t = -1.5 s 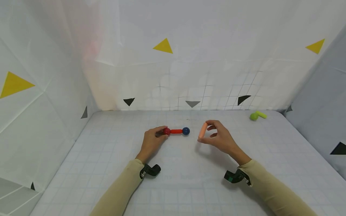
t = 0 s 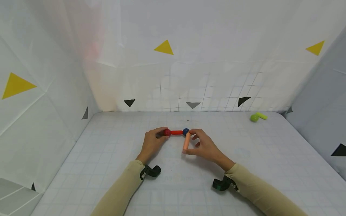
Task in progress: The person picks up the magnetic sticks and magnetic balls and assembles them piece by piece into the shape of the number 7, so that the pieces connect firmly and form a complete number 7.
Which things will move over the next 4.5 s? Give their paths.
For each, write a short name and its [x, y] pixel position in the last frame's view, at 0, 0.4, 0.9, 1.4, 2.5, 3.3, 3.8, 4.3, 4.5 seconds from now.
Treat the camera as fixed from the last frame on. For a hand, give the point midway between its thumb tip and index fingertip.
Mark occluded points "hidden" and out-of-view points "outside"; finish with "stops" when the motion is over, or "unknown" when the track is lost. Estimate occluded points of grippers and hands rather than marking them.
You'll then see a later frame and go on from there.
left hand: [172, 133] [172, 133] [172, 133] [172, 133] [171, 129] [186, 139] stops
right hand: [189, 142] [188, 144] [187, 143] [186, 143] [185, 144] [186, 144] [186, 144] [192, 138] [200, 133]

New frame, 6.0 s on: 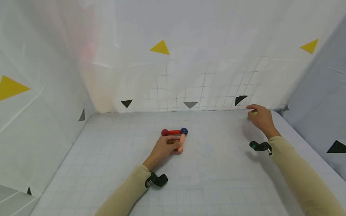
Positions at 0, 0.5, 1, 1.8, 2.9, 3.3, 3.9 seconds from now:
lime green magnetic stick: [255, 113] [255, 113] [260, 117] [259, 119] [258, 119] [255, 118] [247, 116]
right hand: [252, 110] [263, 114] [266, 119] [262, 121] [263, 120] [259, 119] [250, 116]

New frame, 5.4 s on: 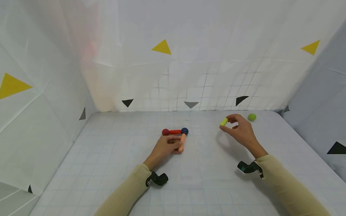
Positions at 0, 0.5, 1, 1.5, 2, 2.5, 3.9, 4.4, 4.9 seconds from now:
lime green magnetic stick: [224, 122] [219, 127] [214, 130] [210, 132] [201, 139] [194, 145] [182, 156] stops
right hand: [228, 122] [223, 127] [217, 130] [212, 133] [204, 140] [197, 146] [185, 157] stops

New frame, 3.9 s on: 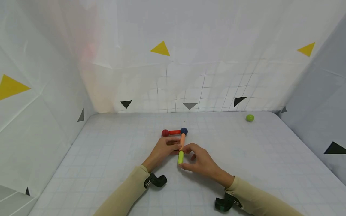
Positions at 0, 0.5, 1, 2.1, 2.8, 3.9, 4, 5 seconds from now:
lime green magnetic stick: [181, 157] [180, 157] [183, 157] [191, 155] [188, 157] [181, 155] stops
right hand: [184, 158] [183, 158] [185, 158] [192, 154] [189, 160] [183, 157] stops

